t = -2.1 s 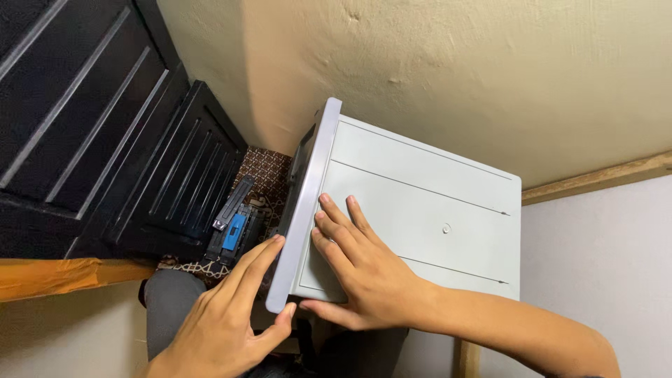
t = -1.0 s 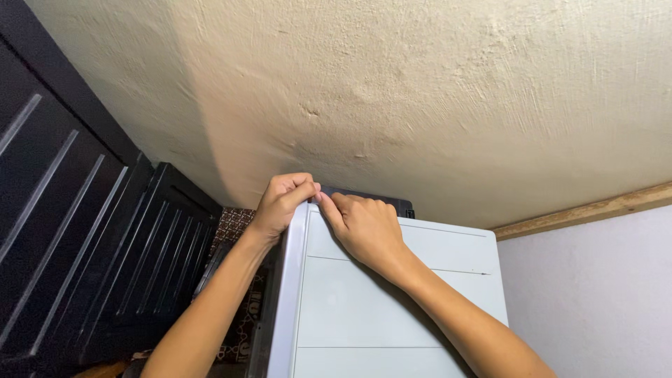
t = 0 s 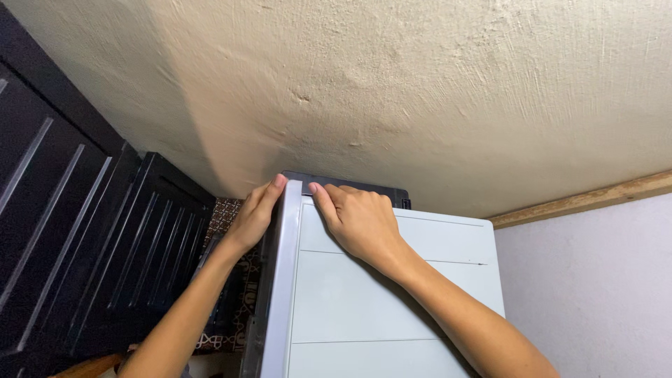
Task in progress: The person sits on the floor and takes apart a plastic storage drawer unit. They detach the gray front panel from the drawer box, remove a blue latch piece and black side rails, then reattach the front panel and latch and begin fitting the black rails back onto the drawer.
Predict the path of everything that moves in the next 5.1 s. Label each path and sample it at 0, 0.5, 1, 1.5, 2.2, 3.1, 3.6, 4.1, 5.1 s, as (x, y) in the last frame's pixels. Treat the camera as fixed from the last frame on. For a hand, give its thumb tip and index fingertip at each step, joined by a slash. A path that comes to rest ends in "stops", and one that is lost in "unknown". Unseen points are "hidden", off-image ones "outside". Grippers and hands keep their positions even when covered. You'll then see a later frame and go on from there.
blue-gray drawer front panel: (277, 289) (275, 290) (276, 294) (275, 296) (273, 297) (282, 291) (279, 285) (282, 266) (269, 281)
left hand: (278, 178)/(299, 194) (270, 195)/(272, 197) (288, 197)/(292, 198) (292, 193)/(295, 202) (294, 192)/(287, 200) outside/(272, 353) outside/(266, 359) outside/(251, 358) outside/(240, 368)
right hand: (313, 190)/(330, 209) (312, 189)/(327, 208) (310, 193)/(327, 211) (309, 195)/(327, 213) (308, 195)/(328, 214) (311, 198)/(333, 213) (311, 203)/(330, 213) (310, 237)/(332, 226) outside/(317, 338)

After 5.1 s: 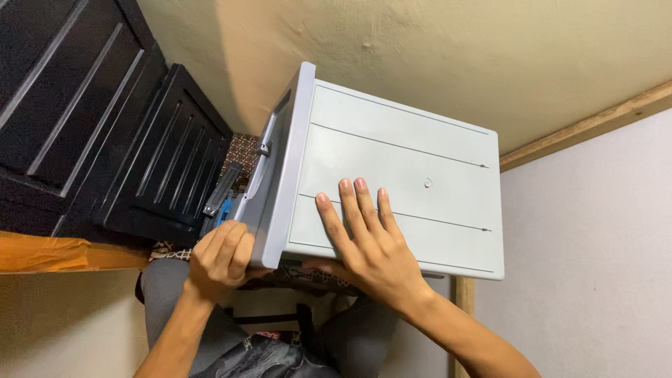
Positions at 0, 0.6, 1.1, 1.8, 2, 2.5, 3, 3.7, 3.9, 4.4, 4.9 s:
left hand: (277, 262)/(251, 233) (255, 240)/(248, 234) (281, 264)/(257, 238) (283, 256)/(257, 226) (274, 257)/(251, 231) (266, 255)/(249, 228) (269, 272)/(255, 231) (323, 80)/(317, 84) (322, 91)/(314, 92) (325, 94)/(307, 97) (270, 123)/(273, 120)
right hand: (310, 268)/(324, 194) (315, 265)/(327, 195) (304, 265)/(328, 195) (309, 264)/(327, 196) (305, 261)/(326, 197) (307, 264)/(325, 198) (304, 273)/(325, 194) (328, 82)/(337, 100) (326, 84)/(335, 104) (328, 84)/(337, 105) (315, 89)/(331, 99)

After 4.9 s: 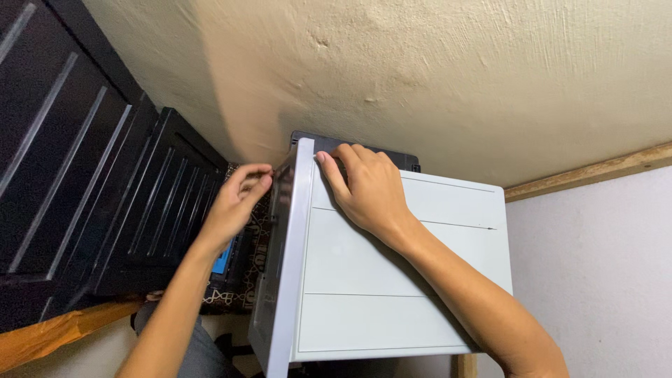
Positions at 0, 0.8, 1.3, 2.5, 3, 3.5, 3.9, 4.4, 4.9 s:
light gray plastic drawer box: (404, 260) (402, 261) (403, 259) (391, 259) (398, 244) (393, 254) (395, 256) (454, 284) (424, 229)
blue-gray drawer front panel: (286, 254) (286, 254) (286, 252) (266, 247) (259, 301) (254, 318) (248, 315) (228, 253) (189, 261)
left hand: (269, 177)/(271, 167) (279, 252)/(289, 258) (273, 269)/(279, 278) (244, 248)/(264, 248) (286, 335)/(255, 278) (247, 349)/(234, 291) (234, 332)/(230, 288) (170, 313)/(151, 293) (138, 316)/(121, 305)
right hand: (318, 157)/(334, 162) (317, 321)/(338, 263) (321, 313)/(338, 263) (316, 347)/(310, 290) (323, 334)/(318, 274) (318, 338)/(317, 283) (319, 341)/(318, 287) (322, 318)/(326, 278) (334, 307)/(328, 253)

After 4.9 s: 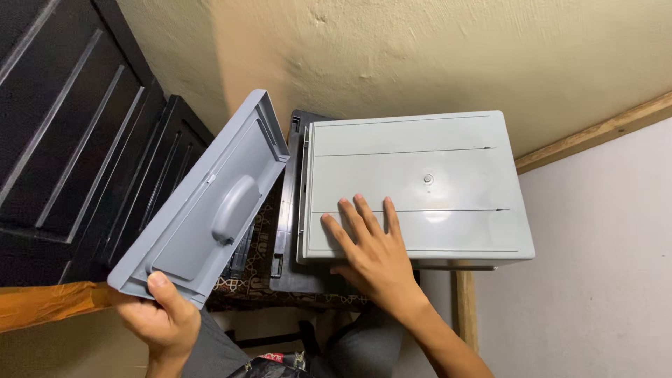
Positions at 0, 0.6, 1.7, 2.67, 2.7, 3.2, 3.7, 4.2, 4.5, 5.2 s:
blue-gray drawer front panel: (208, 202) (170, 211) (238, 267) (232, 279) (232, 279) (237, 282) (172, 301) (176, 299) (184, 293) (204, 229)
left hand: (160, 275)/(145, 268) (120, 302)/(85, 292) (178, 340)/(160, 309) (187, 337)/(180, 311) (187, 338)/(180, 312) (220, 353)/(206, 314) (195, 371)/(174, 316) (145, 366)/(158, 315) (172, 358)/(162, 308) (206, 289)/(182, 260)
right hand: (337, 270)/(328, 213) (330, 261)/(324, 220) (263, 311)/(263, 284) (261, 319)/(259, 290) (261, 319)/(259, 290) (244, 331)/(247, 299) outside/(187, 342) (220, 368)/(246, 291) (224, 342)/(240, 285) (219, 286)/(223, 262)

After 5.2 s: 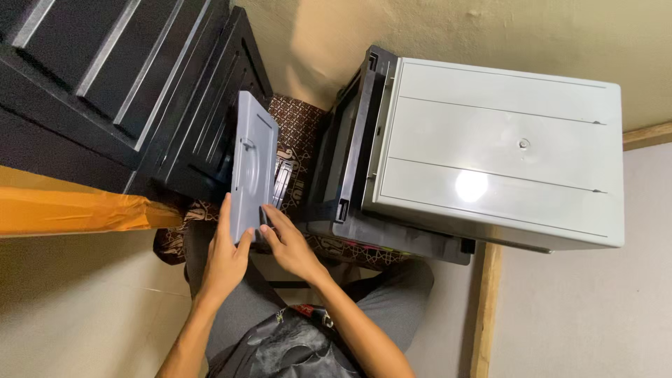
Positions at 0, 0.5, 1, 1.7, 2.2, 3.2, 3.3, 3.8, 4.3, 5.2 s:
light gray plastic drawer box: (499, 152) (499, 152) (499, 152) (499, 152) (499, 158) (524, 157) (526, 143) (449, 183) (441, 172) (463, 171)
blue-gray drawer front panel: (254, 166) (265, 151) (269, 152) (281, 157) stops
left hand: (249, 229)/(227, 195) (257, 199)/(243, 170) (249, 201)/(232, 181) (347, 198)/(339, 172) (419, 169)/(391, 138) (420, 185)/(410, 137) (416, 175)/(408, 133) (323, 171)/(325, 159) (355, 175)/(350, 146) (397, 98)/(381, 40)
right hand: (262, 228)/(265, 205) (262, 208)/(264, 190) (262, 219)/(264, 202) (476, 261)/(458, 255) (626, 251)/(593, 228) (627, 299)/(585, 245) (626, 290)/(584, 241) (635, 244)/(590, 201) (573, 223)/(543, 196) (550, 288)/(589, 279)

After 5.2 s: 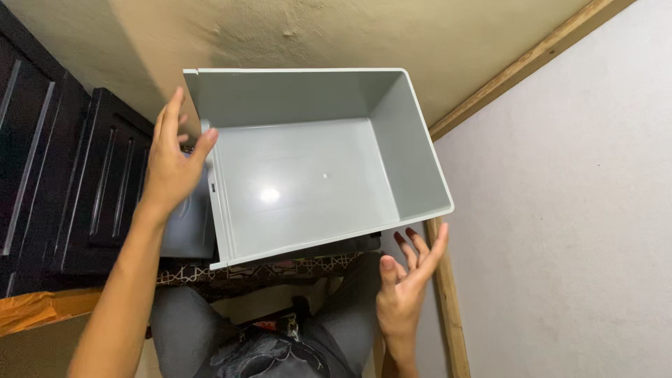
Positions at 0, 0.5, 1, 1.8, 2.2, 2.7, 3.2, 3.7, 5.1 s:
light gray plastic drawer box: (315, 170) (338, 183) (329, 179) (336, 174) stops
blue-gray drawer front panel: (189, 218) (189, 218) (189, 218) (189, 218) (189, 218) (189, 218) (176, 215) (162, 219) (184, 204)
left hand: (216, 133)/(181, 90) (211, 174)/(211, 161) (211, 242)/(211, 231) (195, 288)/(186, 270) (177, 305)/(168, 289) (181, 280)/(167, 274) (181, 264)/(176, 264) (167, 260)/(167, 264) outside/(125, 370)
right hand: (391, 254)/(443, 229) (393, 235)/(414, 196) (411, 214)/(423, 175) (357, 308)/(373, 281) (240, 339)/(235, 313) (186, 301)/(189, 276) (193, 278)/(193, 255) (178, 278)/(177, 252) outside/(203, 343)

